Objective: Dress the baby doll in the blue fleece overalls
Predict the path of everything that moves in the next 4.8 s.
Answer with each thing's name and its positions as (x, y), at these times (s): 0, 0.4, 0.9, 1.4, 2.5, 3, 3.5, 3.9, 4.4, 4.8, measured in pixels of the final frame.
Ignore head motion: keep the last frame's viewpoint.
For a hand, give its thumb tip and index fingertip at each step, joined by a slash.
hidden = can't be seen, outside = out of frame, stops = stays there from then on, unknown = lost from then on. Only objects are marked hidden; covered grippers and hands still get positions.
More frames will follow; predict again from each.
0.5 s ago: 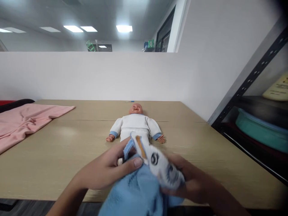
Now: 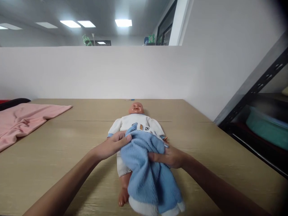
blue fleece overalls: (148, 168) (147, 162) (143, 161) (142, 155) (135, 167) (129, 168) (128, 170) (131, 161) (139, 157) (144, 157)
right hand: (145, 157)/(135, 144) (147, 150)/(139, 150) (150, 165)/(134, 158) (145, 154)/(140, 168) (138, 164)/(132, 158) unknown

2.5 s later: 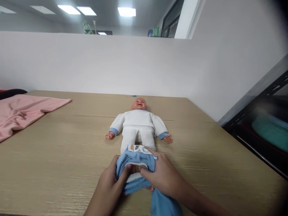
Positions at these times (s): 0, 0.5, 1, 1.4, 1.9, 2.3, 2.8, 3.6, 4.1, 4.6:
blue fleece overalls: (140, 168) (133, 168) (131, 170) (135, 161) (144, 158) (148, 158) (152, 157) (150, 156) (150, 158) (147, 152)
left hand: (131, 161)/(129, 164) (127, 169)/(123, 170) (123, 170)/(125, 172) (121, 160)/(124, 158) (126, 153)/(129, 145) (122, 134)/(124, 138) (152, 149)/(147, 140) (149, 150)/(150, 150) (139, 159)/(144, 158) (144, 147)/(149, 150)

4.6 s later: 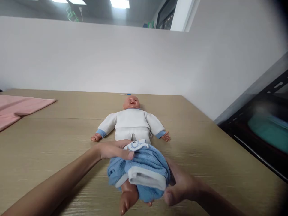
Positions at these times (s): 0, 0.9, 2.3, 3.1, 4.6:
baby doll in white top: (132, 127) (130, 128) (131, 128) (131, 128) (136, 131)
blue fleece overalls: (142, 167) (142, 191) (135, 172) (130, 159) (136, 150)
left hand: (137, 160)/(144, 160) (134, 187)/(135, 169) (133, 186)/(133, 158) (116, 150)/(114, 148) (121, 129)/(121, 132)
right hand: (169, 202)/(142, 181) (155, 201)/(159, 189) (154, 182)/(151, 166) (147, 139)/(146, 140) (151, 131)/(149, 132)

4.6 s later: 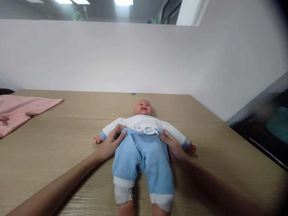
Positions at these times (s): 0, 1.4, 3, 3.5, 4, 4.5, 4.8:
blue fleece overalls: (143, 153) (142, 154) (142, 152) (142, 153) (143, 154) (142, 154) (142, 159)
left hand: (128, 131)/(127, 133) (126, 133)/(126, 137) (124, 132)/(127, 131) (124, 139)/(122, 141) unknown
right hand: (158, 133)/(156, 134) (163, 135)/(156, 135) (162, 133)/(157, 130) (164, 137)/(156, 137) (163, 138)/(156, 137) (164, 137)/(159, 130) (163, 140)/(158, 134)

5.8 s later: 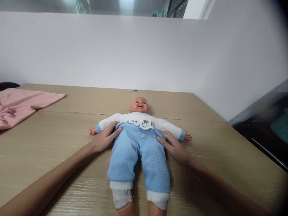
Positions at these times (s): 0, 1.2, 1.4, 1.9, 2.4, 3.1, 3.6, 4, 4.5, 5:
blue fleece overalls: (140, 149) (140, 143) (140, 143) (140, 142) (140, 142) (140, 142) (140, 142) stops
left hand: (123, 128)/(123, 129) (123, 117)/(122, 119) (123, 119)/(122, 122) (118, 118)/(118, 119) (116, 120)/(117, 121) (110, 124)/(111, 121) (110, 115)/(111, 118) (117, 113)/(116, 117) (125, 110)/(124, 112) (129, 110)/(128, 113)
right hand: (155, 135)/(155, 137) (156, 120)/(156, 122) (153, 123)/(154, 127) (151, 113)/(153, 108) (112, 121)/(111, 122) (124, 110)/(117, 111) (122, 114)/(124, 114) (123, 111)/(126, 113) (127, 107)/(130, 110) (130, 104)/(132, 109)

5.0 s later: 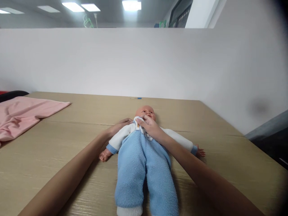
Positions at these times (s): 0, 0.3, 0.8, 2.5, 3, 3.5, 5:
blue fleece overalls: (145, 158) (147, 158) (147, 160) (147, 164) stops
left hand: (134, 122)/(132, 124) (132, 126)/(129, 127) (131, 130)/(131, 126) (166, 130)/(161, 131) (156, 125)/(155, 121) (153, 126)/(153, 123) (172, 143)/(166, 141)
right hand: (136, 118)/(138, 121) (142, 125)/(144, 126) (165, 135)/(166, 130) (174, 133)/(171, 137) unknown

